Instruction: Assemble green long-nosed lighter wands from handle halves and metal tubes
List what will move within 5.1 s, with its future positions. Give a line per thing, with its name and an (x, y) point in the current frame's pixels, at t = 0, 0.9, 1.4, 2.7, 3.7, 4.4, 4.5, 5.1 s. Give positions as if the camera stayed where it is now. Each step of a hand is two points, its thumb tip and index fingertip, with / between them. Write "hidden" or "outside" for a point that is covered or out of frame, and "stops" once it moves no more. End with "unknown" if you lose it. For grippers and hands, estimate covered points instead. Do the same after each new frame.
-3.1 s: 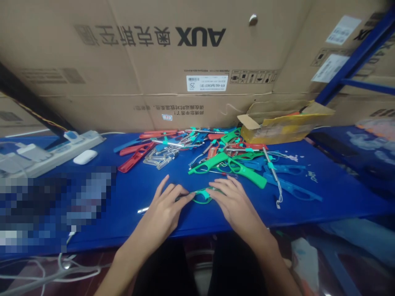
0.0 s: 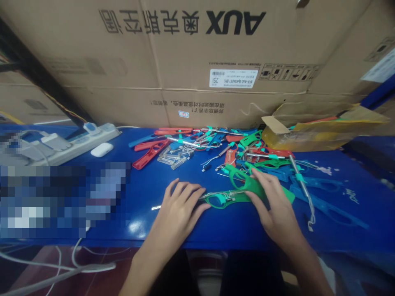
green handle half with metal tube: (218, 199) (216, 204) (215, 205) (218, 202) (213, 202) (213, 202) (211, 201) (209, 204)
green handle cover half: (246, 183) (225, 217) (226, 217) (227, 215) (224, 218) (224, 217) (220, 215) (213, 224)
left hand: (207, 203)/(208, 191) (209, 201)/(212, 202) (207, 201)/(211, 201) (205, 212)/(213, 199) (200, 202)/(203, 202) stops
right hand: (249, 192)/(247, 171) (229, 210)/(219, 199) (231, 211)/(219, 200) (231, 209)/(227, 206) (227, 213)/(215, 197) (231, 210)/(211, 194) (225, 208)/(210, 192) (218, 213)/(204, 202)

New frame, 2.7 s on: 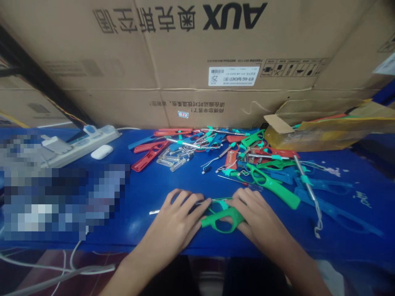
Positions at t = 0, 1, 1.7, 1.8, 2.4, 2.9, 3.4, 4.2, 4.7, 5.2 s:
green handle half with metal tube: (218, 205) (214, 205) (213, 205) (211, 204) (208, 208) (208, 208) (211, 209) (208, 208) stops
green handle cover half: (228, 218) (225, 222) (224, 221) (220, 219) (213, 228) (215, 236) (223, 227) (214, 226) (213, 226) (212, 229)
left hand: (205, 216)/(213, 202) (199, 206)/(203, 205) (200, 206)/(204, 202) (200, 206)/(203, 203) (198, 207)/(203, 204) (198, 207)/(203, 205) (199, 208)/(203, 208) stops
right hand: (233, 212)/(228, 209) (228, 216)/(215, 200) (232, 213)/(211, 197) (226, 211)/(209, 195) (219, 217)/(204, 205) (226, 221)/(201, 207) (223, 213)/(216, 207) (225, 216)/(211, 205) (229, 216)/(209, 205) (229, 218)/(210, 206)

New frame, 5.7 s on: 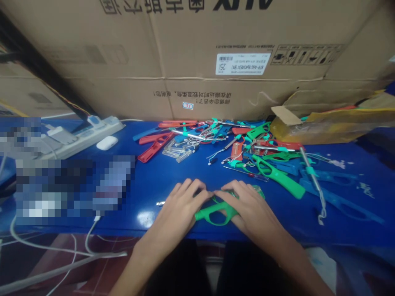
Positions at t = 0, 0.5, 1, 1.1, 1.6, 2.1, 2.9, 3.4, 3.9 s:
green handle half with metal tube: (216, 197) (227, 196) (224, 198) (223, 200) (222, 200) (222, 200) (222, 201) (220, 201) (228, 177)
green handle cover half: (221, 212) (302, 170) (232, 193) (231, 194) (228, 196) (230, 196) (228, 199) (226, 201) (233, 181)
left hand: (195, 201)/(212, 197) (202, 198)/(212, 195) (208, 197)/(211, 190) (208, 197)/(210, 187) (209, 198)/(209, 194) (209, 199)/(209, 196) (208, 198)/(210, 194) (204, 189)/(208, 185) (194, 170)/(186, 142)
right hand: (226, 205)/(214, 193) (307, 176)/(286, 167) (234, 201)/(230, 180) (233, 204)/(227, 184) (227, 208)/(222, 186) (233, 203)/(231, 186) (230, 207)/(230, 194) (228, 210)/(229, 195) (237, 193)/(232, 185)

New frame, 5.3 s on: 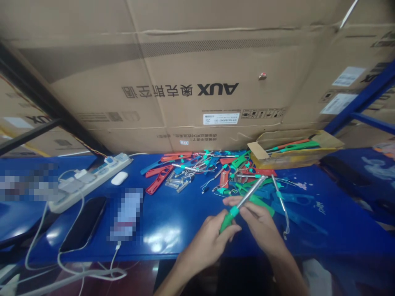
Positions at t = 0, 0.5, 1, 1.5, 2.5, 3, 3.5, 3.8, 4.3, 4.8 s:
green handle half with metal tube: (229, 219) (232, 226) (239, 240) (283, 233) (236, 213) (214, 204) (215, 204) (215, 204) (202, 202) (193, 208)
green handle cover half: (227, 222) (230, 228) (237, 242) (278, 237) (238, 220) (218, 210) (216, 211) (217, 212) (205, 207) (199, 210)
left hand: (240, 226)/(237, 236) (244, 229)/(248, 220) (248, 249)/(253, 233) (275, 235)/(282, 261) (234, 200)/(248, 211) (225, 206)/(225, 205) (213, 203)/(222, 203) (227, 208)/(219, 207) (210, 205)/(210, 199) (213, 211)/(202, 199)
right hand: (237, 207)/(227, 205) (235, 220)/(224, 217) (239, 244)/(229, 231) (295, 205)/(286, 202) (328, 214)/(325, 209) (325, 208)/(323, 212) (325, 206)/(327, 212) (331, 207)/(329, 212) (222, 222)/(219, 222) (220, 219)/(218, 222)

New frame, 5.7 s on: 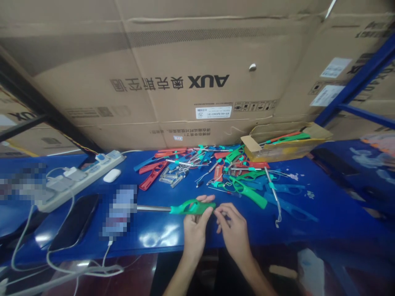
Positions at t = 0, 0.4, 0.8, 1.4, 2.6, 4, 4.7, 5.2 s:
green handle half with metal tube: (190, 208) (187, 209) (190, 210) (197, 202) (196, 196) (199, 196) (196, 195) (196, 193)
green handle cover half: (195, 208) (193, 209) (196, 210) (200, 208) (199, 201) (201, 200) (199, 199) (198, 198)
screwdriver with red and purple handle: (224, 191) (224, 191) (224, 191) (224, 191) (233, 219) (237, 217) (230, 216) (230, 223)
left hand: (212, 208)/(205, 198) (209, 209)/(202, 198) (216, 206)/(214, 201) (197, 200)/(207, 203) (193, 202)/(207, 200) (198, 203)/(210, 202) (193, 202)/(207, 200) (192, 202)/(207, 201)
right hand: (216, 210)/(213, 216) (215, 209)/(214, 200) (218, 206)/(212, 203) (235, 200)/(236, 194) (246, 210)/(239, 215) (254, 215)/(252, 199) (246, 211)/(249, 194) (241, 215)/(246, 207)

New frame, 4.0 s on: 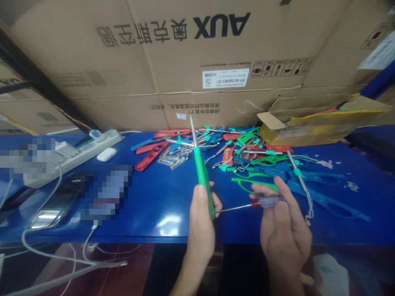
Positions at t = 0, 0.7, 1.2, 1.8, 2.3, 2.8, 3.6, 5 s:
green handle half with metal tube: (203, 177) (199, 176) (198, 174) (194, 176) stops
green handle cover half: (206, 182) (202, 181) (201, 179) (197, 182) stops
screwdriver with red and purple handle: (254, 205) (246, 202) (245, 210) (244, 205) (245, 212) (243, 204) (235, 208) (239, 207)
left hand: (201, 183)/(216, 186) (194, 182)/(213, 184) (193, 183)/(212, 184) (191, 183)/(208, 184) (194, 184)/(209, 187) (195, 180)/(209, 185) stops
right hand: (280, 203)/(277, 182) (270, 196)/(273, 174) (262, 201)/(270, 190) (251, 204)/(253, 187) (253, 209)/(245, 204) (260, 202)/(259, 179) (252, 207)/(252, 187) (248, 209)/(250, 190)

